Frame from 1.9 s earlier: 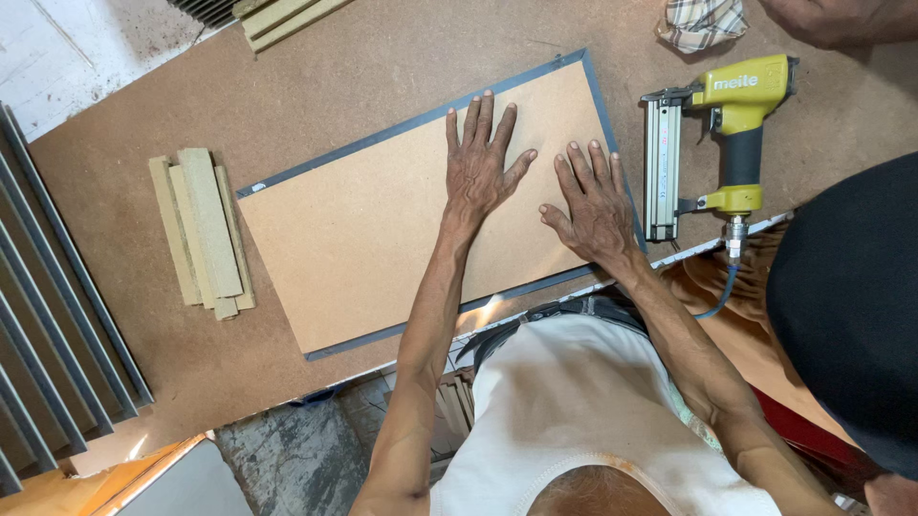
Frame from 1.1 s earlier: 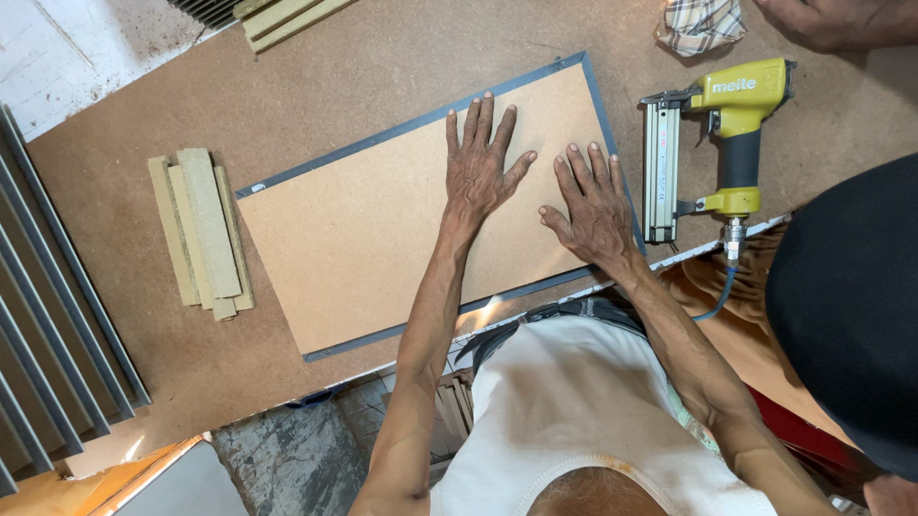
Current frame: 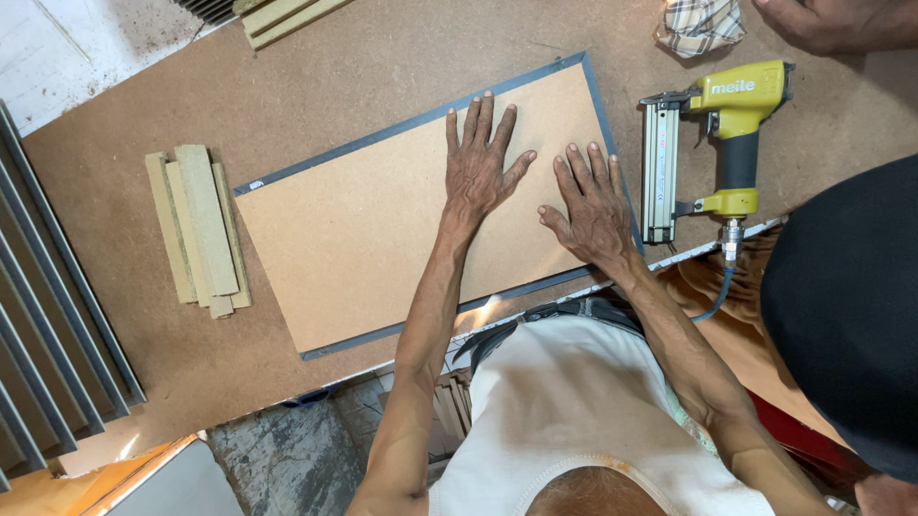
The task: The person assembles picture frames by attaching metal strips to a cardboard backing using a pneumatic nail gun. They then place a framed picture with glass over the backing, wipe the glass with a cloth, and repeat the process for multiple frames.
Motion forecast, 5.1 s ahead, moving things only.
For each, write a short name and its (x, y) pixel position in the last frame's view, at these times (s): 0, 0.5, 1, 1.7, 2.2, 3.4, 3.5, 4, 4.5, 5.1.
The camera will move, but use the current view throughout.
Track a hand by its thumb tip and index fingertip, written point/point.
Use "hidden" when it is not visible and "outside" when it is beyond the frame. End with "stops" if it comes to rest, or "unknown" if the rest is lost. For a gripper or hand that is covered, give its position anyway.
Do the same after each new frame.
yellow pneumatic nail gun: (727, 139) (727, 139) (727, 120) (725, 121) (718, 130) (659, 146) (685, 129) (636, 59) (624, 63) (593, 72)
left hand: (538, 154)/(512, 109) (537, 156)/(512, 111) (573, 188)/(563, 139) (605, 278)/(620, 204) (591, 207)/(599, 169) (566, 109)/(577, 86) (534, 108)/(528, 78) (367, 178)/(344, 157) stops
right hand: (538, 216)/(556, 164) (537, 216)/(555, 164) (715, 167)/(751, 133) (729, 154)/(704, 132) (730, 186)/(736, 162) (699, 178)/(690, 142) (705, 188)/(715, 172) (651, 104)/(639, 83) (640, 104)/(630, 87) (615, 118)/(605, 101)

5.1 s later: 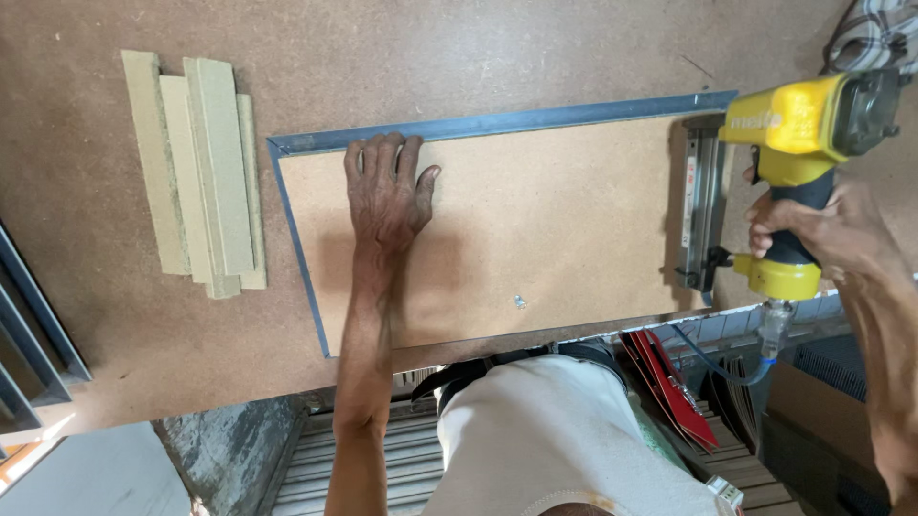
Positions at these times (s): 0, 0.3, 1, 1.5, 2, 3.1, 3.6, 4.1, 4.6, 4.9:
yellow pneumatic nail gun: (792, 169) (673, 175) (638, 172) (516, 180) (457, 172) (382, 205) (369, 214) (415, 287) (410, 327) (418, 340)
left hand: (438, 166)/(415, 134) (435, 174)/(410, 141) (431, 174)/(407, 143) (400, 182)/(364, 143) (407, 179)/(373, 143) (349, 248)/(322, 225) (349, 252)/(321, 227) (366, 325)/(343, 306) (363, 346)/(355, 334) (366, 334)/(349, 325)
right hand: (766, 215)/(757, 186) (658, 226)/(650, 196) (629, 224)/(618, 189) (516, 238)/(500, 204) (464, 226)/(449, 193) (412, 260)/(391, 232) (404, 267)/(374, 235) (445, 334)/(426, 313) (439, 371)/(417, 341) (449, 381)/(420, 349)

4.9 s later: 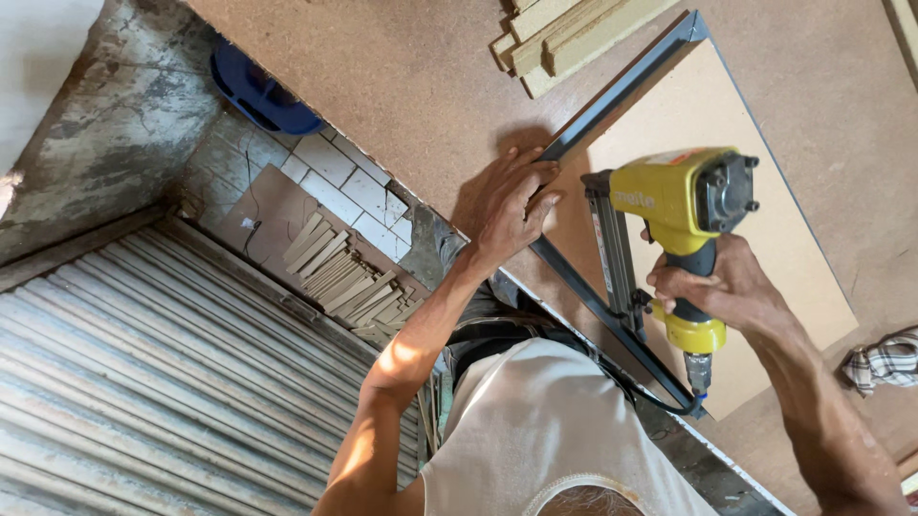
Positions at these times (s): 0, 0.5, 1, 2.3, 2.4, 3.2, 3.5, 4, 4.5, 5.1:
yellow pneumatic nail gun: (677, 234) (650, 291) (654, 310) (721, 394) (734, 410) (731, 429) (773, 421) (895, 426) stops
backed picture frame with dagger display: (688, 222) (688, 222) (688, 222) (688, 222) (688, 222) (688, 222) (688, 222) (712, 129) (896, 311) outside
left hand: (561, 194)/(555, 174) (551, 206)/(581, 173) (554, 200)/(591, 175) (629, 268)/(665, 246) (644, 279)/(681, 265) (663, 302)/(693, 288) (656, 313)/(702, 282) outside outside outside
right hand: (664, 283)/(649, 243) (638, 333)/(634, 321) (630, 354)/(630, 334) (679, 420)/(683, 404) (688, 431)/(694, 410) (686, 448)/(693, 427) (735, 430)/(734, 408) (764, 315)/(781, 318) (884, 515)/(883, 502) outside

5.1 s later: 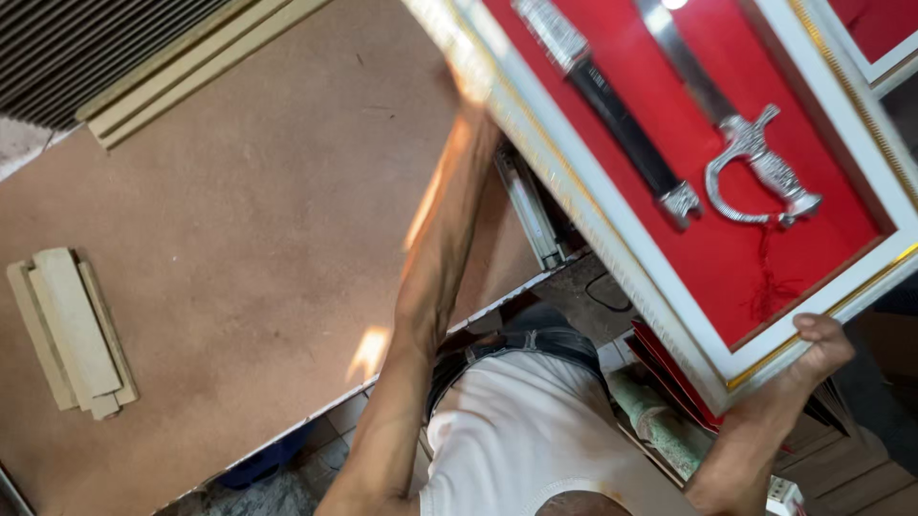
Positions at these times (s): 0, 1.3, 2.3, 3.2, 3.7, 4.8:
white and gold frame with clear glass: hidden outside outside (373, 232) (379, 229) (397, 230)
plaid cloth: (520, 105) (520, 105) (520, 105) (520, 105) (555, 20) (495, 155)
left hand: (469, 76)/(511, 65) outside outside (224, 363)/(218, 342) (199, 353)/(198, 346) (205, 324)/(201, 315)
right hand: (801, 325)/(784, 311) (327, 144)/(316, 113) outside (485, 313)/(480, 306) (558, 21)/(552, 5) (456, 147)/(456, 142)

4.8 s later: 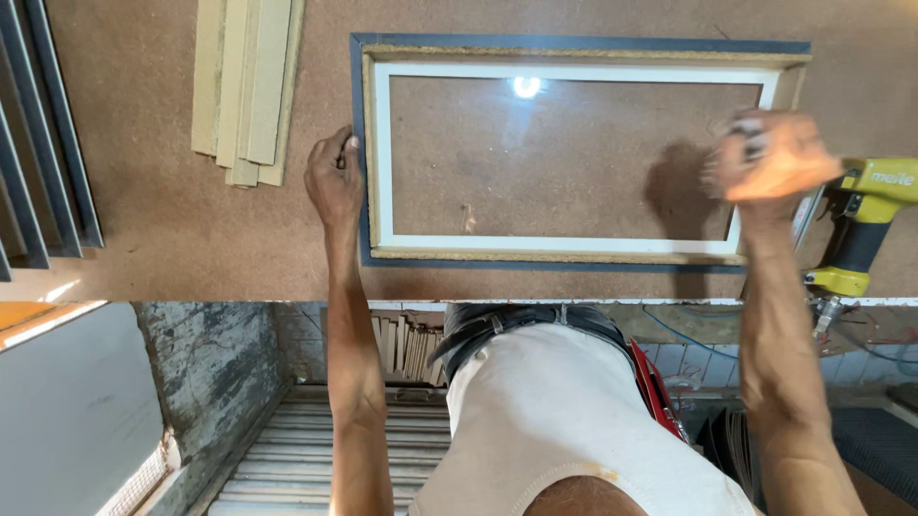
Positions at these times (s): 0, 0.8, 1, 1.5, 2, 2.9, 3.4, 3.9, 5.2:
white and gold frame with clear glass: (567, 155) (547, 155) (539, 152) (536, 146) (545, 155) (547, 164) stops
plaid cloth: (739, 151) (745, 219) (746, 233) (739, 243) (776, 209) (640, 145) (488, 156) (438, 237) (659, 154)
left hand: (354, 139)/(349, 126) (247, 145)/(314, 132) (337, 141)/(322, 130) (326, 131)/(330, 142) (166, 217)/(239, 153) (320, 168)/(317, 149) (326, 179)/(325, 162) (320, 193)/(324, 168) (339, 166)/(337, 142)
right hand: (747, 127)/(744, 121) (801, 195)/(797, 179) (752, 181)/(763, 172) (743, 175)/(750, 176) (810, 152)/(850, 138) (632, 156)/(654, 120) (468, 196)/(463, 136) (425, 277)/(385, 263) (617, 160)/(669, 119)

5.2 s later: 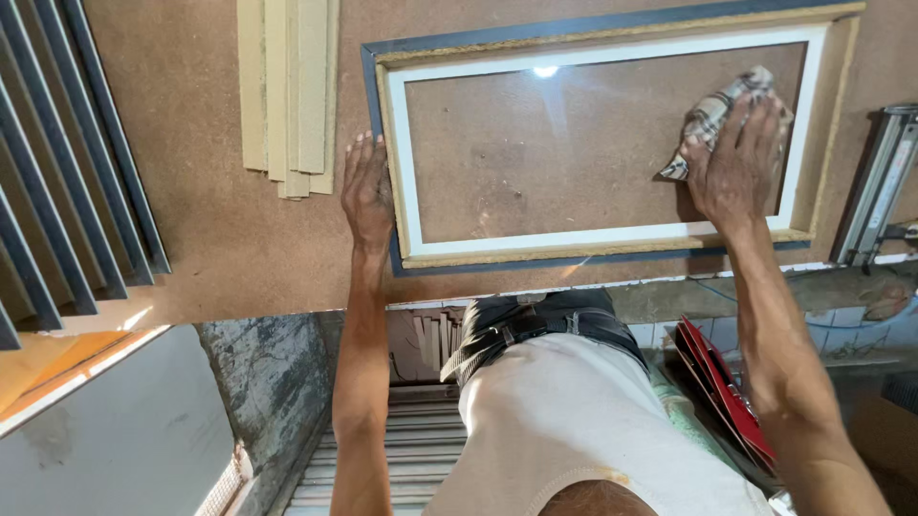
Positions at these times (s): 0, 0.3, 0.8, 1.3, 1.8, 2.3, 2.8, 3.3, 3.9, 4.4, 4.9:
plaid cloth: (720, 122) (574, 137) (743, 162) (544, 136) (662, 168) (506, 141) (737, 147) (896, 132) outside outside hidden
red board with mounted dagger: (729, 394) (729, 394) (729, 394) (729, 394) (729, 394) (729, 394) (729, 394) (729, 394) (729, 394) (813, 343) (782, 289)
left hand: (385, 160)/(382, 135) (405, 155)/(402, 131) (404, 149)/(401, 127) (381, 161)/(381, 141) (384, 163)/(381, 141) (389, 153)/(389, 129) (440, 105)/(449, 80) (807, 187)/(857, 161) outside (842, 353)/(842, 347) (763, 333)/(767, 327)
right hand: (686, 133)/(749, 84) (553, 161)/(590, 106) (712, 167)/(776, 143) (542, 169)/(535, 104) (649, 203)/(671, 136) (497, 178)/(494, 108) (685, 163)/(743, 116) outside outside/(910, 381) (804, 362)/(808, 364) (781, 311)/(783, 313)

